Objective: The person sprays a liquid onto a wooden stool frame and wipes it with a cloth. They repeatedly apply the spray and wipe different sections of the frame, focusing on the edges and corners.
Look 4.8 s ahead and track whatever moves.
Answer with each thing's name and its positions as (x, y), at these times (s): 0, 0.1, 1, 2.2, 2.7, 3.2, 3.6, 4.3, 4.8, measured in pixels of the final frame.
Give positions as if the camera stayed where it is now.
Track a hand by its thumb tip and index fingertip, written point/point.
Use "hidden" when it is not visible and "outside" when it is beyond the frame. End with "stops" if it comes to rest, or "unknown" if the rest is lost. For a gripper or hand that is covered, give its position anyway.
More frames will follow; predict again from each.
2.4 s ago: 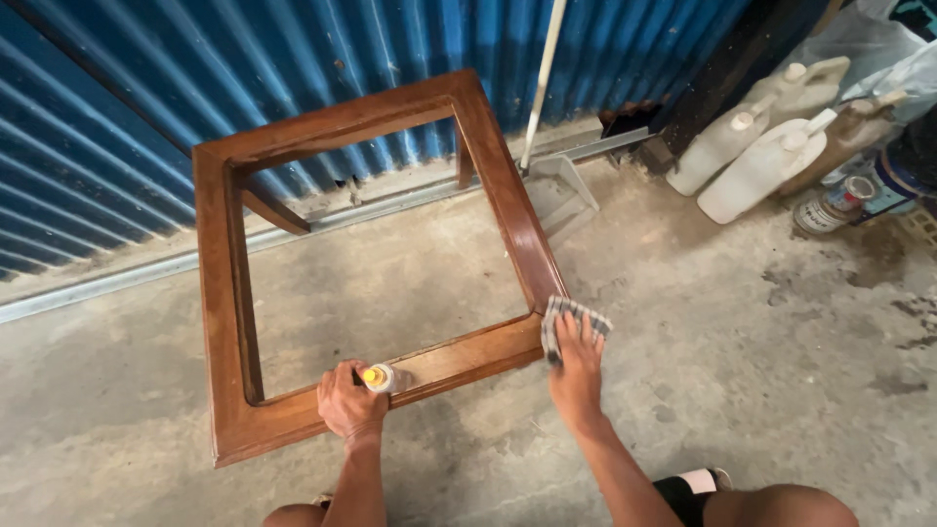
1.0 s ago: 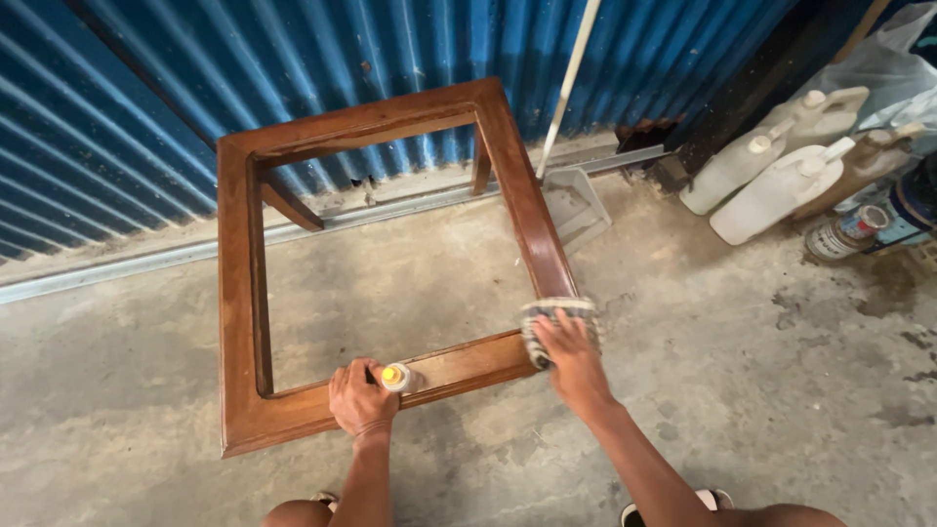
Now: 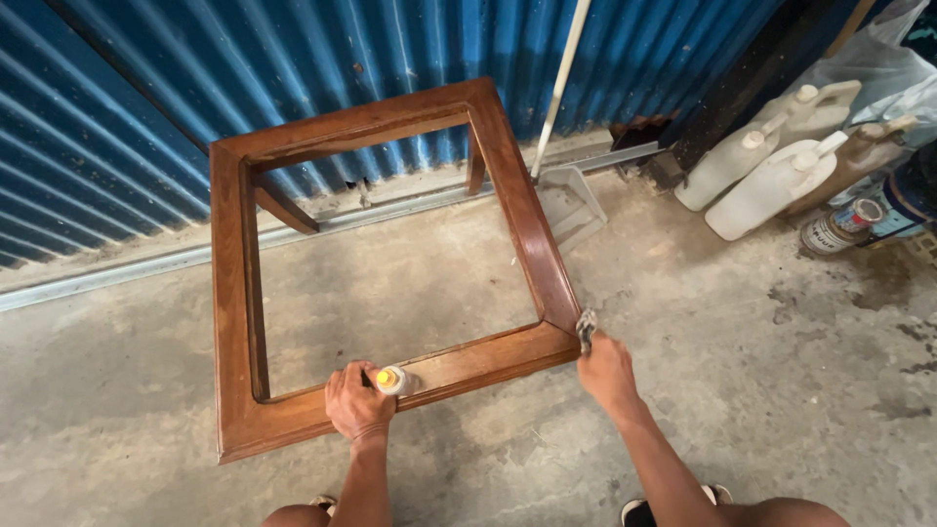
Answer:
checkered cloth: (587, 329) (584, 334) (572, 299) (567, 308) (559, 306) (555, 298) (547, 293) (530, 344) (526, 345)
right hand: (589, 346)/(588, 327) (587, 361)/(588, 326) (585, 322)/(573, 293) (557, 342)/(537, 304) (554, 340)/(528, 305) (554, 332)/(527, 304) (544, 323)/(520, 294) (532, 378)/(505, 343) (526, 379)/(501, 343)

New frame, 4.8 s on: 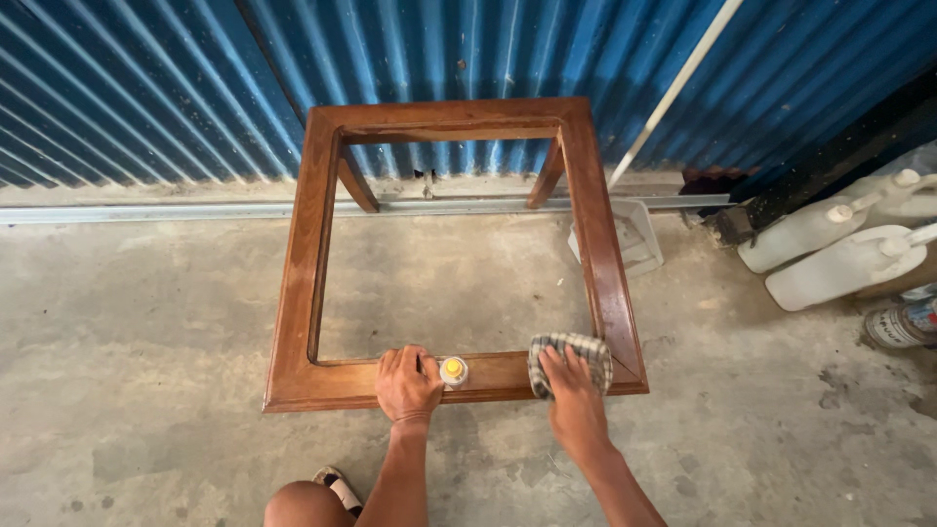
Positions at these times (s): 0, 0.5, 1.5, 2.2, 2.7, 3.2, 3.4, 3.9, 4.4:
checkered cloth: (570, 362) (554, 362) (528, 357) (519, 376) (524, 398) (517, 396) (544, 390) (530, 397) (514, 423)
right hand: (562, 395)/(545, 353) (546, 386)/(528, 348) (523, 382)/(502, 346) (518, 405)/(489, 380) (521, 429)/(496, 396) (510, 429)/(488, 395) (529, 415)/(517, 382) (511, 424)/(498, 394) (494, 442)/(485, 415)

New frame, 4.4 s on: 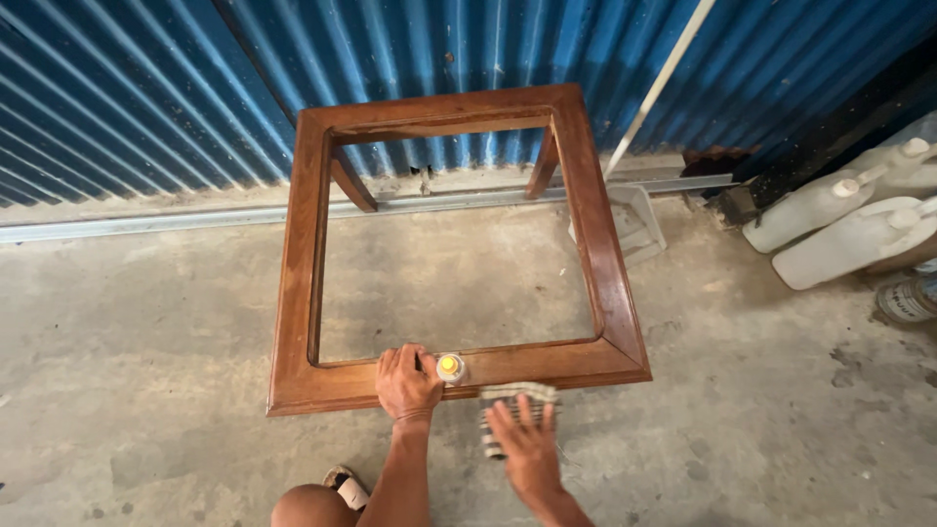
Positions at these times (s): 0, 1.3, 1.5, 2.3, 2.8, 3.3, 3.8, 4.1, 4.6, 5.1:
checkered cloth: (518, 413) (559, 366) (532, 367) (559, 374) (556, 378) (572, 373) (579, 365) (606, 351) (610, 359) (610, 359)
right hand: (500, 433)/(488, 407) (543, 393)/(533, 357) (524, 393)/(503, 359) (548, 402)/(531, 367) (552, 407)/(532, 373) (569, 403)/(548, 366) (570, 399)/(552, 360) (594, 387)/(582, 344) (599, 392)/(587, 349) (606, 394)/(585, 351)

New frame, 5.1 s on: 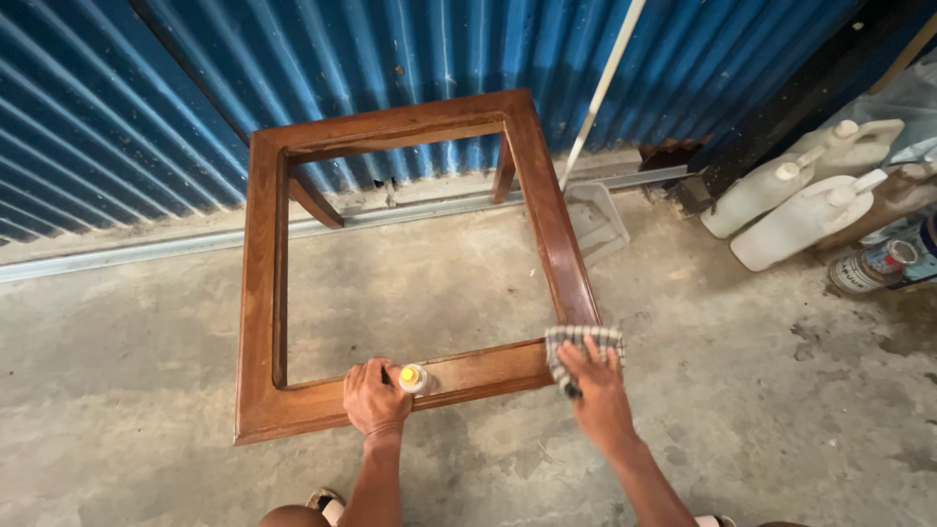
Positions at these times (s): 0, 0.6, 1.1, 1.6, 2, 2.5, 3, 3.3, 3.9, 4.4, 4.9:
checkered cloth: (584, 354) (586, 352) (578, 380) (572, 383) (543, 394) (532, 375) (507, 365) (495, 359) (499, 334) (510, 334) (504, 344)
left hand: (388, 362)/(388, 366) (388, 363)/(388, 368) (388, 362)/(388, 367) (388, 362)/(387, 368) (389, 364)/(388, 369) (391, 365)/(390, 366) (368, 362)/(371, 347) (427, 362)/(391, 327) (429, 354)/(409, 315) stops
right hand: (583, 389)/(560, 348) (587, 385)/(562, 344) (571, 417)/(555, 377) (557, 411)/(547, 378) (539, 421)/(516, 393) (529, 408)/(507, 369) (504, 393)/(480, 363) (501, 389)/(470, 356) (499, 366)/(474, 328) (511, 361)/(486, 329) (512, 378)/(483, 345)

